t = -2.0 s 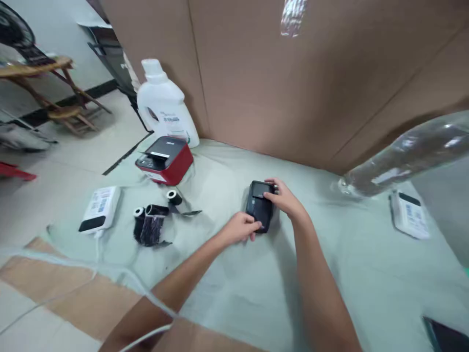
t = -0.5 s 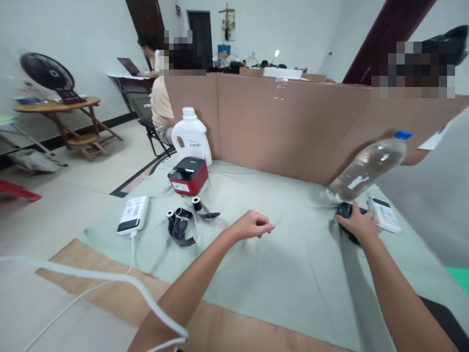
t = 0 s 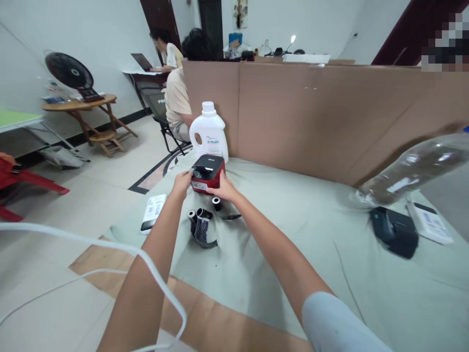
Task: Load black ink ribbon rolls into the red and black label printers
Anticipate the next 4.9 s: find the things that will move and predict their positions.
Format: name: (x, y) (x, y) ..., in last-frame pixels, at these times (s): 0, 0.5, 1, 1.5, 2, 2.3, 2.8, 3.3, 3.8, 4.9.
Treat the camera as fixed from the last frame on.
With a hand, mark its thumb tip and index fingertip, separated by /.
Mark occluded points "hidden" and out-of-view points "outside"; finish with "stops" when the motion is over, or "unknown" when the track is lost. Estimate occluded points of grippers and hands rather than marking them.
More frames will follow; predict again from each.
red label printer: (208, 174) (250, 171) (299, 203) (299, 203) (299, 203) (299, 204) (297, 209) (297, 205) (300, 205) (299, 202)
right hand: (212, 189)/(224, 171) (246, 188)/(264, 163) (296, 218)/(311, 199) (295, 221)/(315, 203) (295, 222)/(316, 203) (294, 222)/(316, 204) (294, 222)/(312, 203) (296, 222)/(312, 204) (295, 221)/(313, 202) (293, 222)/(307, 205)

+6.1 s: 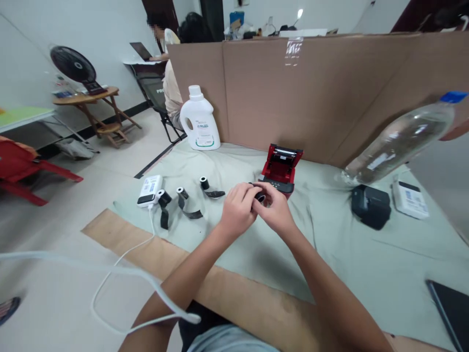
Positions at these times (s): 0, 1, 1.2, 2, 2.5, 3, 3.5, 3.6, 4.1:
black ink ribbon roll: (259, 196) (276, 173) (275, 177) hidden hidden hidden hidden hidden hidden
left hand: (255, 200)/(261, 190) (270, 189)/(270, 183) (272, 190)/(276, 182) (270, 192)/(276, 187) (264, 183)/(267, 170) (263, 183)/(267, 170) (262, 184)/(266, 169) (263, 183)/(266, 170) (264, 180)/(264, 171)
right hand: (252, 198)/(252, 185) (282, 172)/(279, 170) (280, 176)/(277, 175) unknown

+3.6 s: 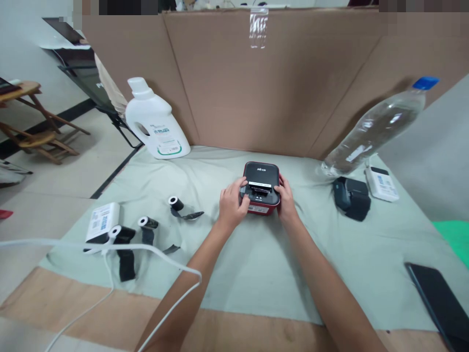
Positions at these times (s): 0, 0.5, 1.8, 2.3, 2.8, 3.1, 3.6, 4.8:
black label printer: (352, 198) (352, 198) (352, 198) (352, 198) (337, 197) (258, 196) (247, 198) hidden
red label printer: (261, 188) (260, 189) (164, 170) stops
left hand: (245, 196)/(246, 179) (245, 191)/(244, 178) (138, 163)/(139, 157) (277, 254)/(281, 233) (277, 258)/(281, 235) stops
right hand: (274, 187)/(276, 173) (262, 209)/(270, 183) (178, 183)/(182, 162) (347, 191)/(370, 185) (317, 190)/(338, 182) (250, 193)/(273, 175) (238, 198)/(263, 177) unknown

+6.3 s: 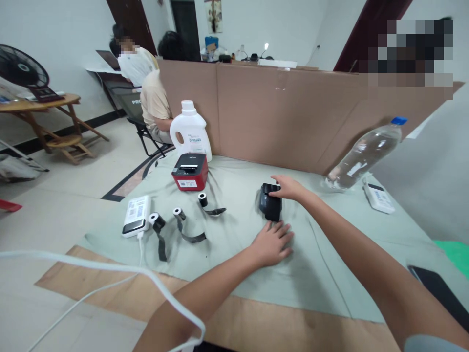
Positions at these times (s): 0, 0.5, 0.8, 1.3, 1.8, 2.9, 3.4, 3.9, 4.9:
black ink ribbon roll: (202, 199) (202, 199) (202, 199) (202, 199) hidden (204, 200) (229, 192) (268, 185) (272, 189)
black ink ribbon roll: hidden hidden (273, 191) (256, 170) (187, 193) (188, 202) stops
left hand: (292, 251)/(294, 234) (293, 251)/(293, 234) (293, 250)/(293, 234) (292, 250)/(293, 233) (289, 252)/(292, 235) (288, 252)/(292, 234) (290, 249)/(294, 238) (270, 191)/(266, 179) (276, 191)/(271, 187)
right hand: (271, 194)/(271, 177) (277, 173)/(281, 171) (274, 195)/(272, 191) (258, 170)/(255, 166) (181, 193)/(184, 188) (198, 201)/(201, 197) (233, 194)/(234, 187) (277, 190)/(276, 185) (278, 192)/(271, 188)

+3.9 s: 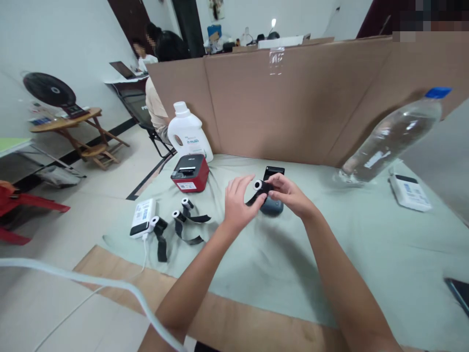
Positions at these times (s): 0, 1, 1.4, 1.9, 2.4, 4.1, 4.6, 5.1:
black label printer: (273, 198) (273, 198) (272, 198) (270, 197) (273, 200) (355, 201) stops
red label printer: (191, 173) (191, 173) (191, 173) (191, 173) (191, 173) (191, 173) (191, 174) (229, 174)
black ink ribbon roll: (261, 187) (268, 189) (276, 186) (272, 189) hidden hidden hidden hidden
left hand: (262, 194)/(257, 181) (272, 191)/(267, 188) (272, 207)/(266, 191) (272, 208)/(261, 188) (273, 216)/(264, 196) (274, 225)/(283, 222) (174, 172)/(178, 175) (213, 172)/(216, 173)
right hand: (268, 193)/(270, 186) (273, 193)/(267, 188) (280, 186)/(274, 181) (278, 187)/(278, 180) (276, 190)/(274, 185) (341, 193)/(358, 182) (200, 189)/(204, 168) (223, 190)/(234, 166)

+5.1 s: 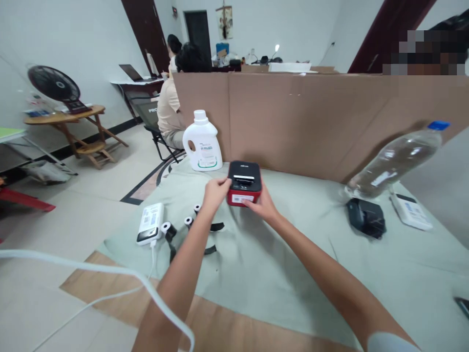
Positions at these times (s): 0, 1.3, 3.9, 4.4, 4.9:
red label printer: (244, 184) (291, 213) (289, 206) stops
black ink ribbon roll: (189, 223) (189, 223) (212, 215) (292, 201) (287, 206)
left hand: (230, 181)/(231, 182) (278, 209)/(270, 215) (269, 204)/(270, 209) (268, 212)/(268, 217) (280, 229)/(287, 219)
right hand: (242, 199)/(251, 176) (288, 232)/(302, 208) (217, 217)/(217, 208) (297, 201)/(292, 197) (291, 205)/(288, 205)

